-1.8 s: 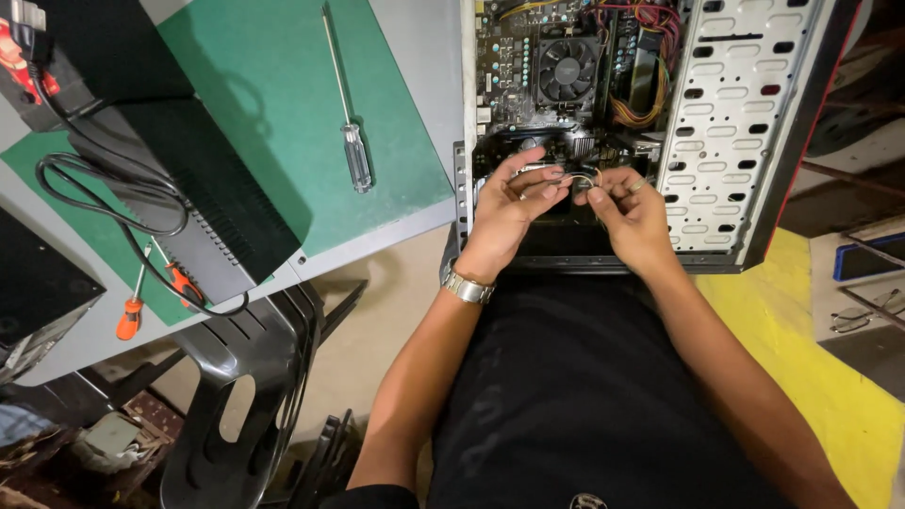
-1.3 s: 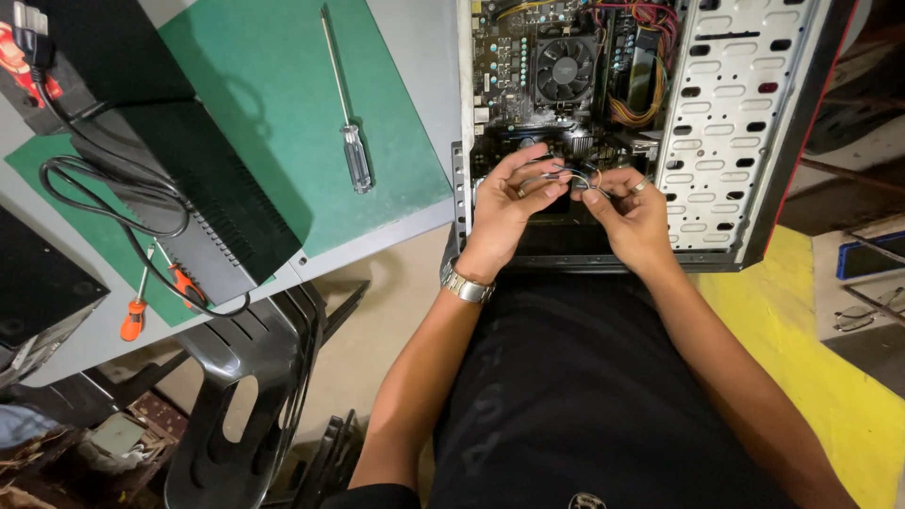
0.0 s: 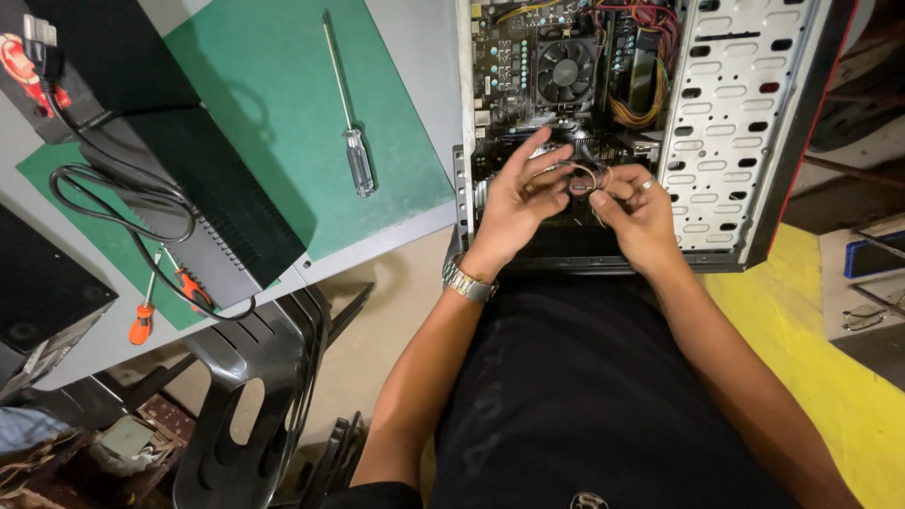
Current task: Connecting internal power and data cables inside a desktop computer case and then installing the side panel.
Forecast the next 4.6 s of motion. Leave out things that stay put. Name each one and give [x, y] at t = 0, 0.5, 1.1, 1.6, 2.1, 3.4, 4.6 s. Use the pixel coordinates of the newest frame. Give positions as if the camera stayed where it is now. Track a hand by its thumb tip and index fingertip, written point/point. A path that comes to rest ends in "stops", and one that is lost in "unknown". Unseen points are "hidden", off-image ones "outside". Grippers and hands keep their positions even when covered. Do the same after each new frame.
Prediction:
bundle of thin front-panel connector wires: [590, 178] [625, 149] [610, 175] [603, 176] [597, 177] [589, 192] [584, 179]
left hand: [568, 200]/[546, 127] [588, 223]/[593, 209] [578, 200]/[578, 191] [586, 193]/[592, 166] [591, 186]/[587, 168] [586, 173]/[581, 174] [549, 163]/[551, 159]
right hand: [590, 196]/[598, 180] [622, 162]/[630, 154] [637, 159]/[629, 162] [631, 170]/[631, 168] [613, 171]/[618, 164] [592, 177]/[601, 177] [587, 246]/[626, 264]

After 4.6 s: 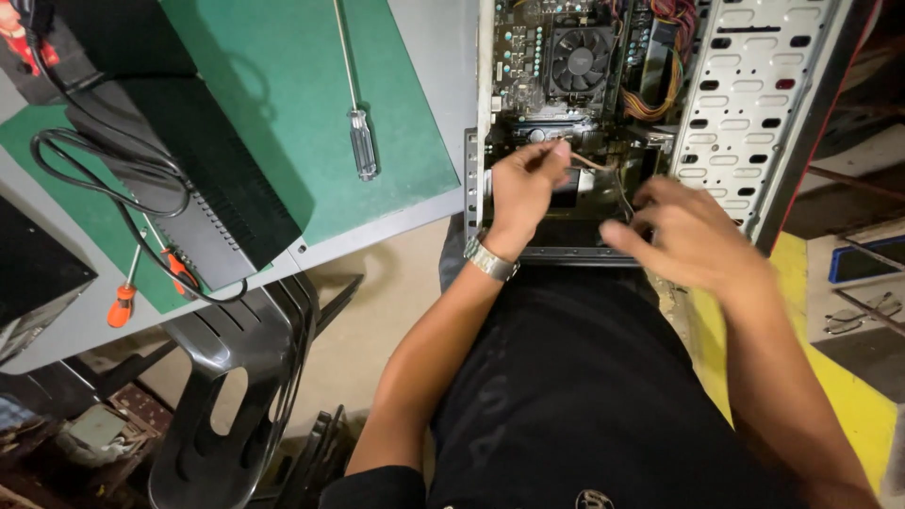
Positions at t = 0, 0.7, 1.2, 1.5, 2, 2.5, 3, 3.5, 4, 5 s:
bundle of thin front-panel connector wires: [601, 167] [595, 176] [599, 176] [590, 175] [588, 185] [594, 182] [593, 197] [589, 208] [607, 201] [616, 203]
left hand: [568, 149]/[568, 146] [590, 165]/[579, 143] [597, 164]/[595, 155] [579, 150]/[578, 149] [592, 166]/[585, 161] [592, 176]/[585, 176] [595, 199]/[595, 190] [584, 206]/[586, 204] [593, 186]/[593, 182] [605, 186]/[610, 188]
right hand: [606, 233]/[639, 255] [594, 183]/[591, 178] [608, 170]/[611, 167] [608, 176]/[606, 175] [596, 180]/[600, 182] [601, 180]/[608, 175] [595, 189]/[599, 180] [598, 202]/[592, 200] [614, 181]/[613, 179] [614, 195]/[607, 185]

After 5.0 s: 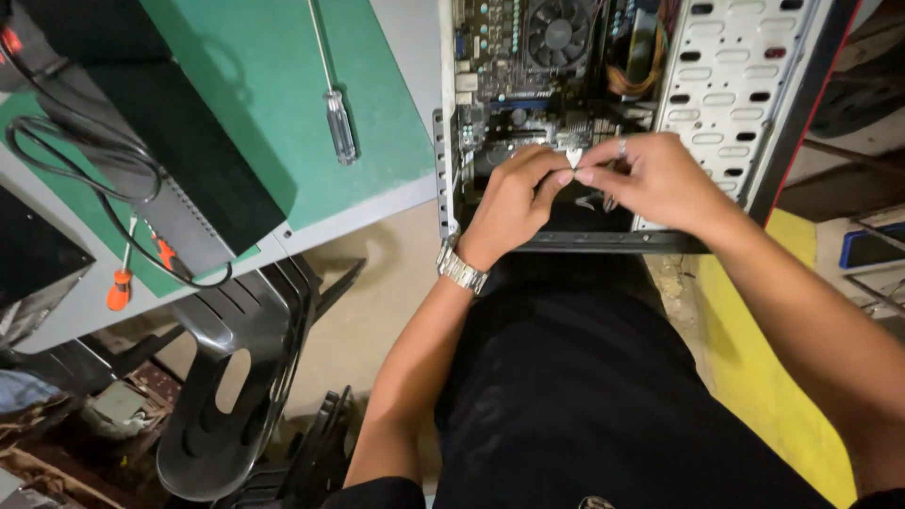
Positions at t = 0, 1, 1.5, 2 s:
bundle of thin front-panel connector wires: [583, 187] [566, 147] stops
left hand: [570, 168]/[576, 170] [522, 257]/[498, 227] [534, 264]/[504, 239] [532, 265]/[503, 236]

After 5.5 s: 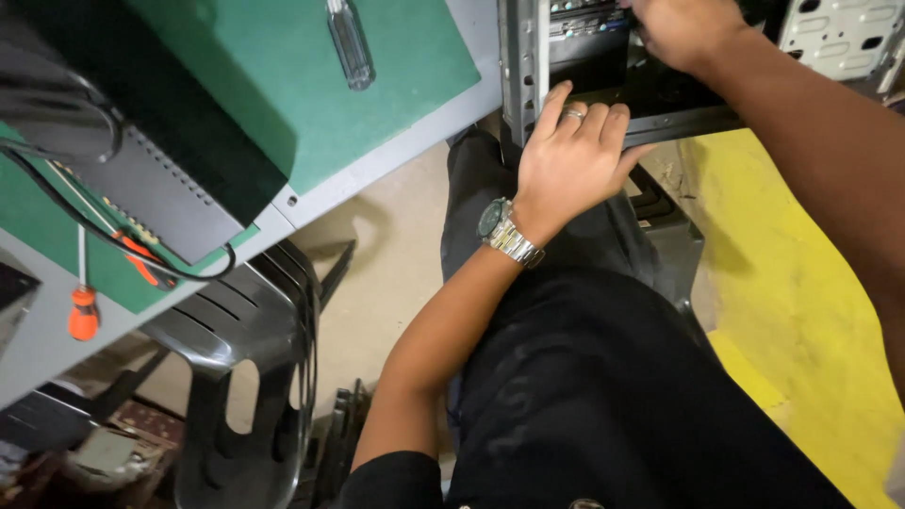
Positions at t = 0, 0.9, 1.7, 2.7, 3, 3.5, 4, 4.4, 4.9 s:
bundle of thin front-panel connector wires: hidden [688, 60] [678, 56] [682, 4] outside outside outside outside outside
left hand: [656, 144]/[616, 116] [689, 69]/[652, 69] [685, 63]/[659, 83] outside/[665, 13] outside outside outside outside outside
right hand: [648, 40]/[634, 3] outside outside outside outside outside outside outside outside

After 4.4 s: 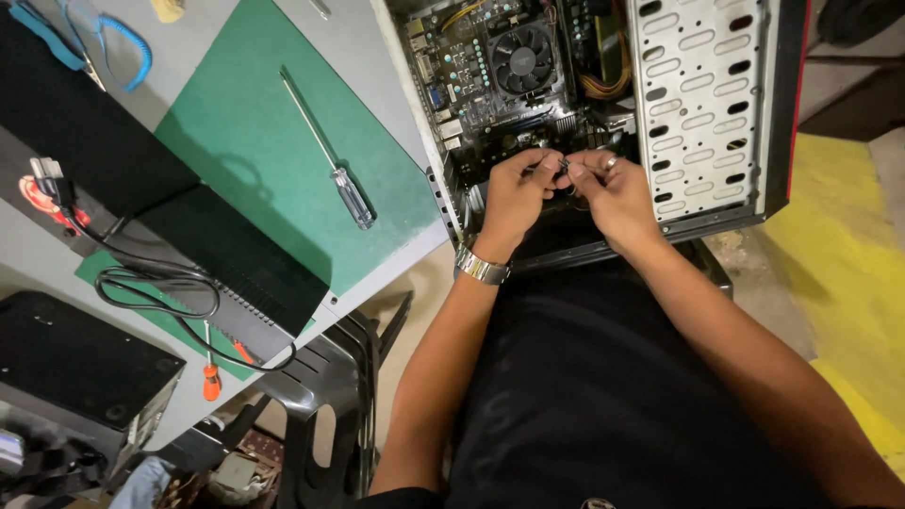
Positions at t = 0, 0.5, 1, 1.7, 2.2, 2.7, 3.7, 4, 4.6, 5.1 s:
left hand: [553, 154]/[556, 156] [557, 154]/[556, 160] [556, 153]/[556, 157] [557, 146]/[561, 149] [555, 147]/[562, 161] [557, 150]/[559, 161] [566, 165]/[563, 168] [563, 165]/[558, 168] [566, 163]/[566, 158] [574, 168]/[566, 167]
right hand: [570, 166]/[563, 161] [570, 166]/[567, 166] [569, 163]/[565, 165] [570, 155]/[566, 162] [574, 165]/[585, 153] [572, 169]/[573, 163] [569, 193]/[570, 179] [572, 187]/[574, 185] [576, 181]/[579, 173] [576, 175]/[575, 172]

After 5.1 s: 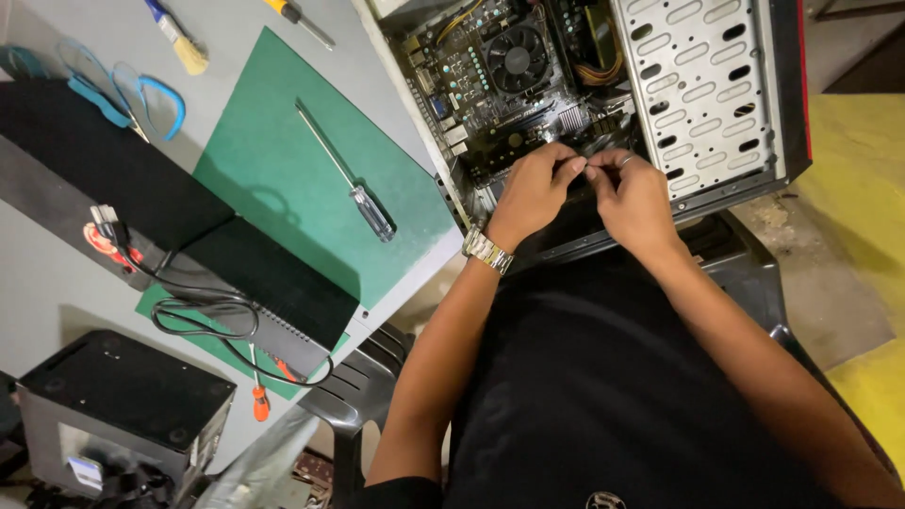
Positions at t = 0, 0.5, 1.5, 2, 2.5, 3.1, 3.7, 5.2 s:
bundle of thin front-panel connector wires: [585, 167] [587, 159] [581, 137] [583, 140] [601, 151] [602, 151] [598, 159] [605, 167]
left hand: [584, 158]/[576, 159] [578, 149]/[580, 150] [562, 102]/[569, 114] [584, 123]/[580, 128] [593, 159]/[596, 157] [586, 136]/[584, 129] [562, 161]/[581, 143] [597, 158]/[597, 159]
right hand: [588, 165]/[587, 163] [593, 160]/[594, 160] [617, 198]/[604, 180] [585, 142]/[583, 130] [612, 149]/[615, 150] [618, 171]/[619, 168] [621, 170]/[621, 169] [612, 169]/[611, 170]

